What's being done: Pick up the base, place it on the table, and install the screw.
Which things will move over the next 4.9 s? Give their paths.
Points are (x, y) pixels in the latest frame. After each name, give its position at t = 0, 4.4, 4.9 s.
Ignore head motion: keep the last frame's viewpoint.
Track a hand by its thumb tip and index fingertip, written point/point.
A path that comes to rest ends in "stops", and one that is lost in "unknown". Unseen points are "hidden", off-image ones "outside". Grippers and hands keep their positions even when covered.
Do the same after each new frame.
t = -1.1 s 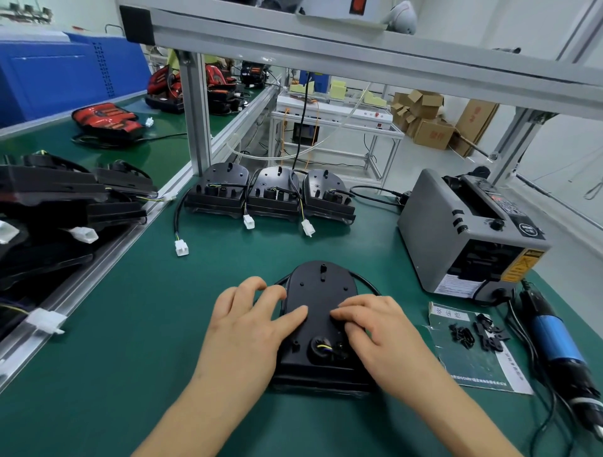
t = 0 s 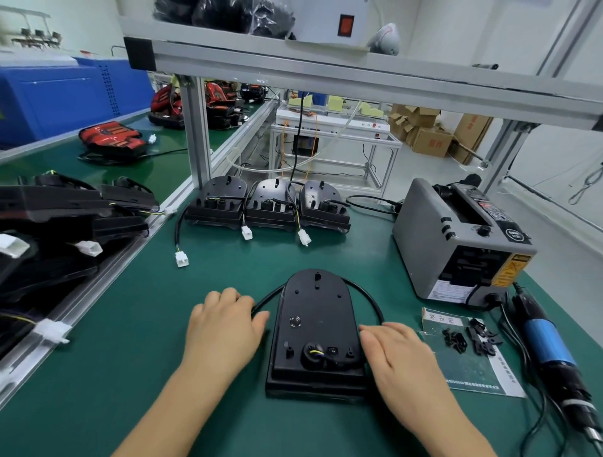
black lamp base with cable: (317, 333) (157, 178) (152, 182)
left hand: (265, 305)/(253, 300) (139, 178)/(135, 178) (126, 164)/(119, 169)

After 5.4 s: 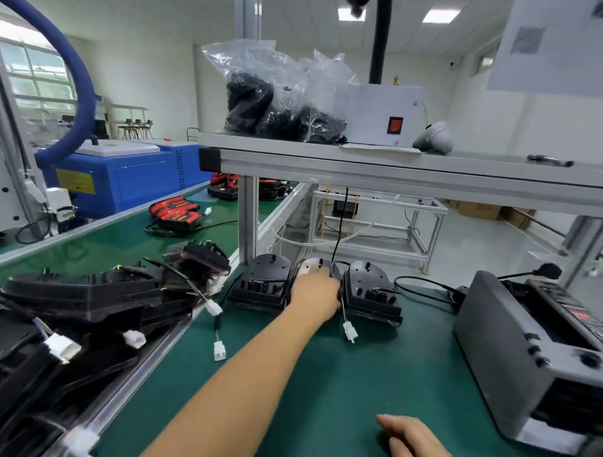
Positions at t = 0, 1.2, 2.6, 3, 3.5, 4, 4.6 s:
black lamp base with cable: (370, 294) (394, 299) outside outside outside outside outside
left hand: (335, 298)/(329, 284) (386, 302)/(391, 265) outside outside outside outside outside
right hand: (379, 421)/(365, 401) (383, 433)/(370, 418) outside outside outside outside outside

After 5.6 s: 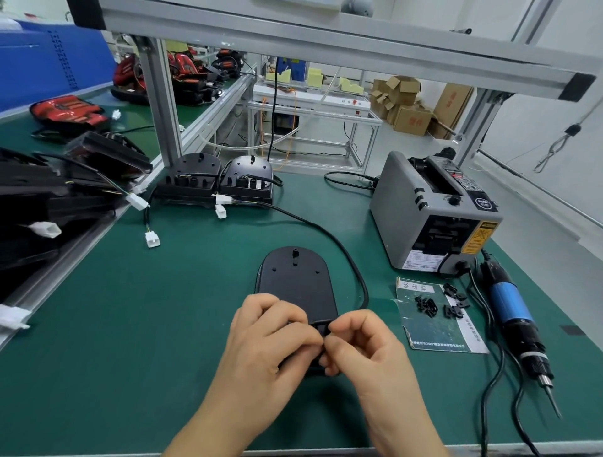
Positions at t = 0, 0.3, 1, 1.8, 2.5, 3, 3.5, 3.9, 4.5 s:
black lamp base with cable: (297, 309) (297, 310) (294, 310) (298, 314) (302, 316) stops
small black cable clamp: (322, 330) (316, 326) (311, 321) (313, 323) (314, 334) stops
small black screw: hidden hidden hidden hidden hidden hidden hidden (342, 331) (320, 329)
left hand: (320, 335)/(319, 344) (303, 328)/(306, 317) (303, 328)/(304, 326) (314, 319)/(313, 329) (315, 325)/(317, 335) (318, 325)/(318, 343) (319, 325)/(316, 342) (319, 324)/(321, 341) (315, 331)/(318, 343)
right hand: (321, 343)/(327, 336) (321, 332)/(335, 327) (311, 327)/(316, 322) (314, 332)/(317, 334) (306, 344)/(323, 353) (423, 303)/(418, 300) (424, 300)/(426, 305) (341, 330)/(347, 340) (316, 326)/(327, 334)

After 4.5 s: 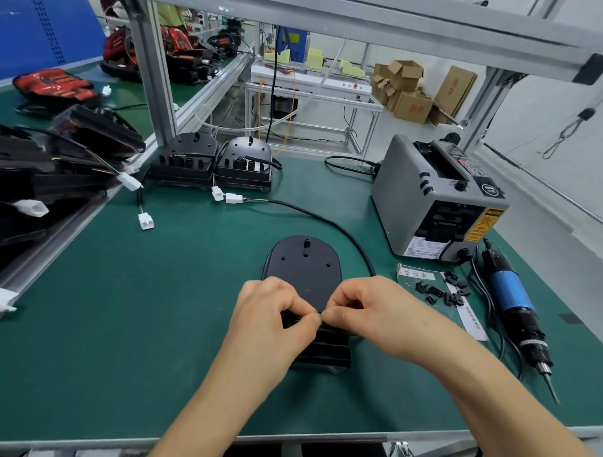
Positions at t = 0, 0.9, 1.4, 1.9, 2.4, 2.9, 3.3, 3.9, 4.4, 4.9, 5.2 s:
left hand: (316, 317)/(319, 329) (307, 330)/(308, 331) (307, 329)/(307, 330) (306, 327)/(309, 324) (325, 336)/(320, 322) (324, 322)/(319, 319) (303, 327)/(311, 323) (303, 333)/(311, 328) stops
right hand: (317, 311)/(329, 320) (321, 316)/(329, 323) (313, 315)/(321, 316) (310, 316)/(319, 314) (311, 315)/(318, 312) (313, 317)/(318, 314) (314, 319)/(318, 315) (310, 313)/(317, 316) (434, 268)/(445, 281) (499, 291)/(512, 277) (498, 294)/(515, 297)

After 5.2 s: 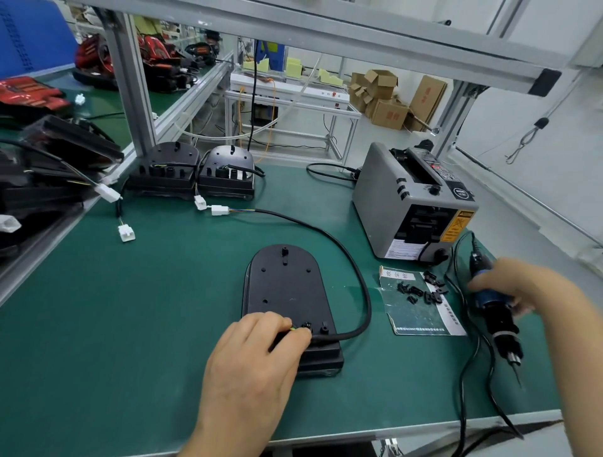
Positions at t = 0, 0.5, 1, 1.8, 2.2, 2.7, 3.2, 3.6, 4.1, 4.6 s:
blue and black electric screwdriver: (493, 302) (536, 242) (391, 192) (343, 196) (338, 198) (332, 199) (396, 211) (506, 253) (484, 292) (479, 290)
left hand: (293, 340)/(300, 332) (293, 340)/(300, 331) (290, 335)/(300, 332) (290, 337)/(300, 331) (292, 338)/(301, 328) (292, 341)/(300, 331) (311, 342)/(309, 319) (317, 330)/(320, 312) (319, 330)/(320, 312) (319, 336)/(316, 317)
right hand: (473, 291)/(488, 293) (544, 197)/(505, 212) (399, 140)/(383, 154) (339, 153)/(328, 154) (334, 157)/(326, 157) (325, 160)/(319, 155) (386, 170)/(375, 174) (487, 211)/(487, 224) (460, 267)/(484, 286) (449, 270)/(479, 285)

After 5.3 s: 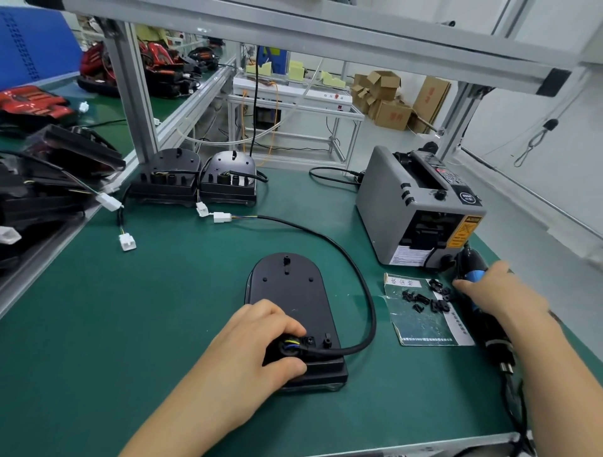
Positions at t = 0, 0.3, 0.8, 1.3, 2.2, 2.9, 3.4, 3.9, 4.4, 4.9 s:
small piece of black tape: hidden hidden hidden (436, 229) (348, 266) (264, 309) (266, 310) (265, 312) (267, 313) (271, 314)
left hand: (310, 356)/(314, 336) (308, 359)/(314, 339) (307, 359)/(311, 341) (309, 358)/(313, 339) (264, 305)/(280, 301) (250, 290)/(249, 263) (249, 289)/(248, 262) (248, 289)/(247, 264) (247, 291)/(247, 264) (259, 295)/(248, 258)
right hand: (457, 278)/(498, 278) (458, 281)/(495, 280) (451, 237)/(447, 241) (434, 226)/(439, 232) (348, 262)/(353, 270) (262, 307)/(269, 311) (266, 302)/(273, 307) (262, 301)/(270, 306) (270, 298)/(278, 306) (271, 296)/(276, 292)

